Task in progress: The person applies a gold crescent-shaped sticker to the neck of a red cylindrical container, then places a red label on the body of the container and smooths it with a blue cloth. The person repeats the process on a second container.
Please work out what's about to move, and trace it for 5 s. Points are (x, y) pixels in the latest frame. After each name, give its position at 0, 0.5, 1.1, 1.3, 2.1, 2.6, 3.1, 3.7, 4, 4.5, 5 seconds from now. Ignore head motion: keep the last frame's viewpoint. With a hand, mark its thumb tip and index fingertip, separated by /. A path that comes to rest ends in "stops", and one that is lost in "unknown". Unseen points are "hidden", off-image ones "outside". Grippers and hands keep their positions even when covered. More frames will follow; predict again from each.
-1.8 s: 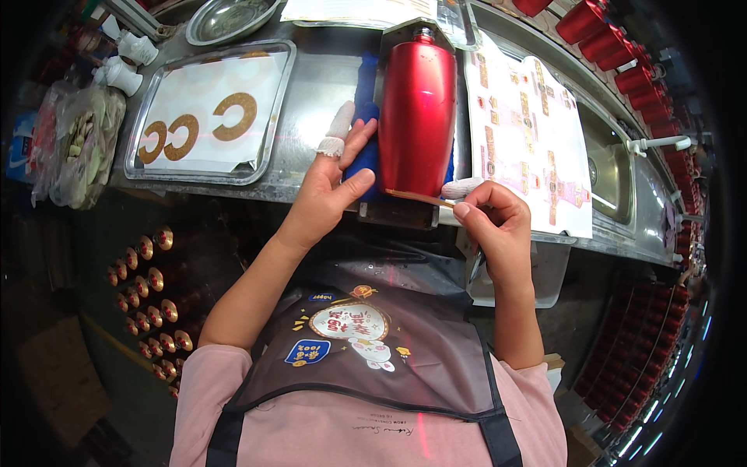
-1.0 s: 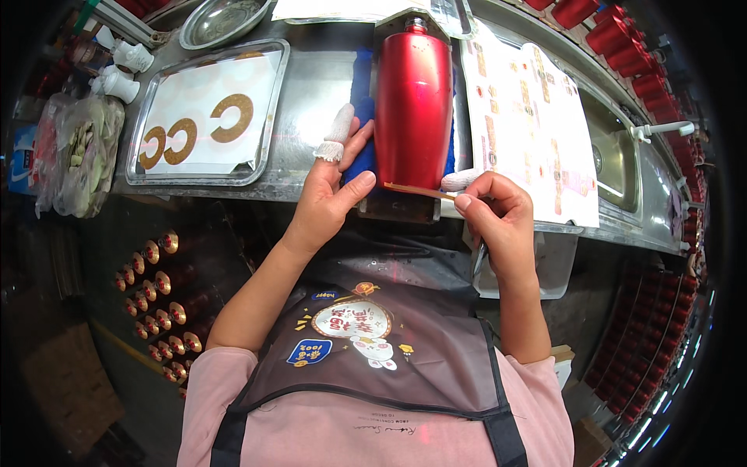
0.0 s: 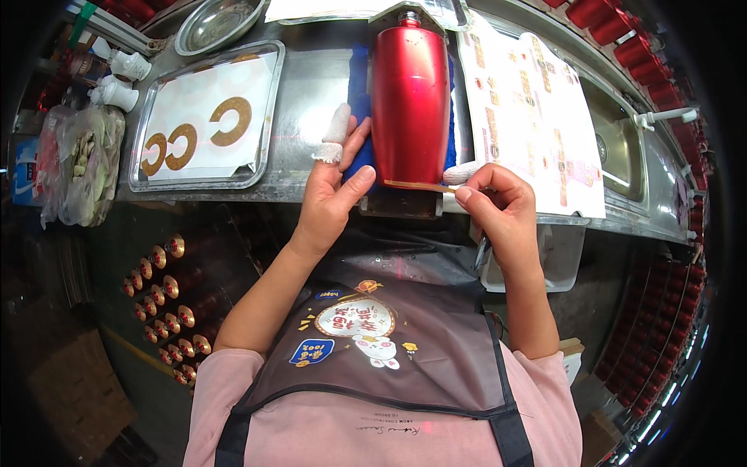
red cylindrical bottle: (411, 102) (410, 107) (410, 113) (407, 114) (409, 126) (407, 119) (408, 122) (408, 122) (407, 121) (406, 118) (409, 126)
gold strip sticker: (419, 186) (418, 189) (413, 194) (409, 193) (428, 197) (408, 197) (418, 195) (417, 189) (403, 197) (411, 193) (408, 193)
thin blue scraper card: (482, 251) (474, 253) (461, 257) (458, 256) (453, 246) (459, 259) (461, 248) (453, 241) (460, 256) (464, 248) (455, 238)
left hand: (374, 169)/(346, 111) (389, 181)/(353, 115) (374, 214)/(380, 185) (371, 214)/(376, 187) (391, 212)/(414, 197) (374, 211)/(378, 182) (372, 208)/(394, 192) (413, 193)/(426, 161) (379, 209)/(376, 172) (372, 205)/(384, 187) (407, 202)/(429, 188)
right hand: (459, 189)/(468, 199) (454, 194)/(462, 203) (448, 203)/(455, 210) (445, 202)/(453, 210) (439, 196)/(443, 199) (439, 210)/(444, 212) (442, 198)/(449, 203) (431, 196)/(438, 197) (437, 210)/(445, 211) (447, 200)/(450, 202) (436, 194)/(440, 196)

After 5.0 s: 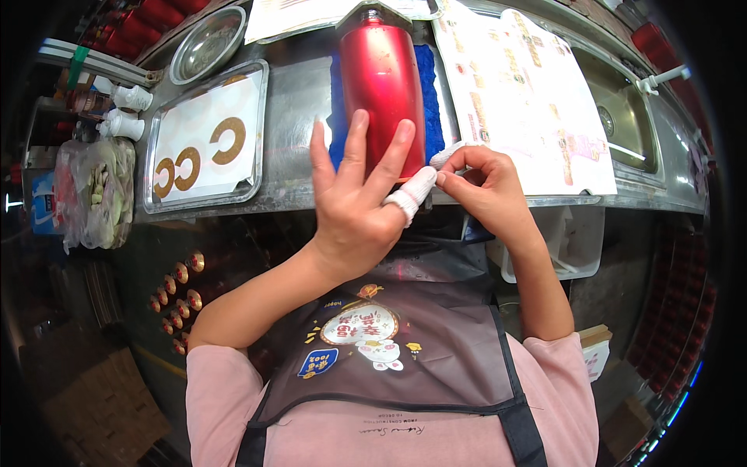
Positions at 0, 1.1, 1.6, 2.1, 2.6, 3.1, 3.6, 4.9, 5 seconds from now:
gold strip sticker: (404, 180) (413, 180) (410, 179) (399, 186) (420, 179) (387, 184) (391, 183) (416, 178) (416, 179)
thin blue scraper card: (474, 229) (488, 230) (474, 228) (484, 242) (479, 226) (468, 235) (475, 239) (491, 231) (492, 231)
left hand: (404, 189)/(422, 162) (372, 207)/(383, 179) (393, 181)/(405, 141) (363, 218)/(362, 181) (379, 204)/(409, 178) (367, 199)/(348, 148) (360, 189)/(354, 147) (363, 204)/(391, 180) (364, 203)/(393, 179)
right hand: (437, 179)/(444, 182) (449, 177)/(456, 183) (433, 177)/(439, 182) (440, 192)/(452, 190) (438, 179)/(446, 180) (426, 190)/(432, 187) (430, 190)/(435, 185) (451, 179)/(450, 182) (450, 179)/(450, 182)

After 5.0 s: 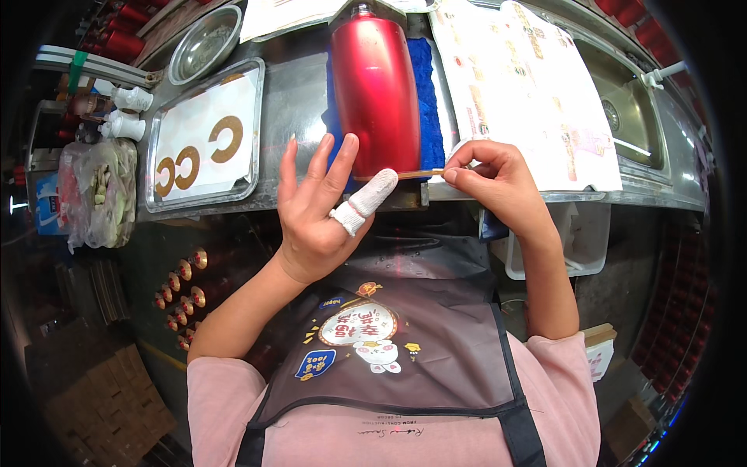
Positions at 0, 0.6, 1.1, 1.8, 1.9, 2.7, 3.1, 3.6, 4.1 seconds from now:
gold strip sticker: (414, 174) (387, 179) (401, 178) (385, 180) (385, 180) (389, 181) (391, 181) (408, 177) (384, 180)
thin blue scraper card: (493, 228) (476, 234) (485, 232) (469, 237) (475, 240) (473, 227) (476, 243) (477, 232) (464, 238)
left hand: (362, 200)/(390, 175) (375, 189)/(359, 135) (364, 205)/(371, 177) (371, 192)/(358, 144) (363, 205)/(352, 162) (395, 181)/(410, 156) (361, 204)/(356, 166) (368, 198)/(389, 174) (371, 195)/(355, 147)
right hand: (449, 174)/(449, 177) (431, 182)/(435, 183) (440, 180)/(446, 183) (425, 182)/(430, 183) (429, 184)/(435, 185) (429, 177)/(434, 178) (432, 185)/(439, 186) (434, 177)/(439, 179) (421, 182)/(427, 183)

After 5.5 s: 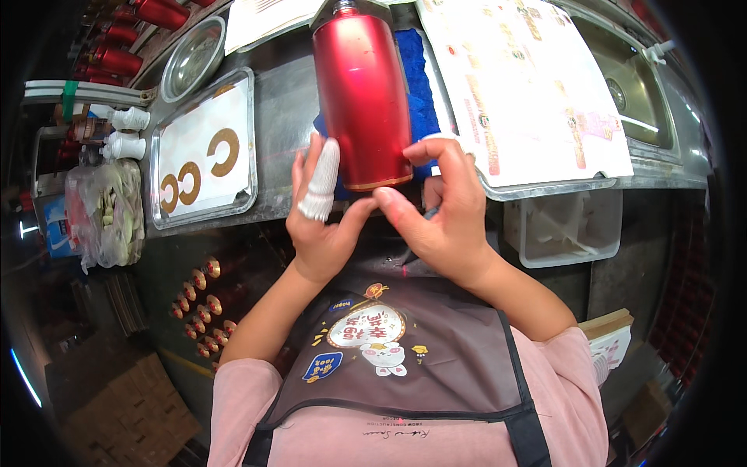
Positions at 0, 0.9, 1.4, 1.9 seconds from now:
gold strip sticker: (378, 184) (372, 188) (382, 185) (356, 185)
left hand: (371, 202)/(335, 147) (364, 227)/(353, 186) (360, 217)/(358, 182) (367, 204)/(383, 174)
right hand: (389, 194)/(411, 155) (393, 182)/(404, 142) (397, 176)/(402, 137) (403, 170)/(400, 135)

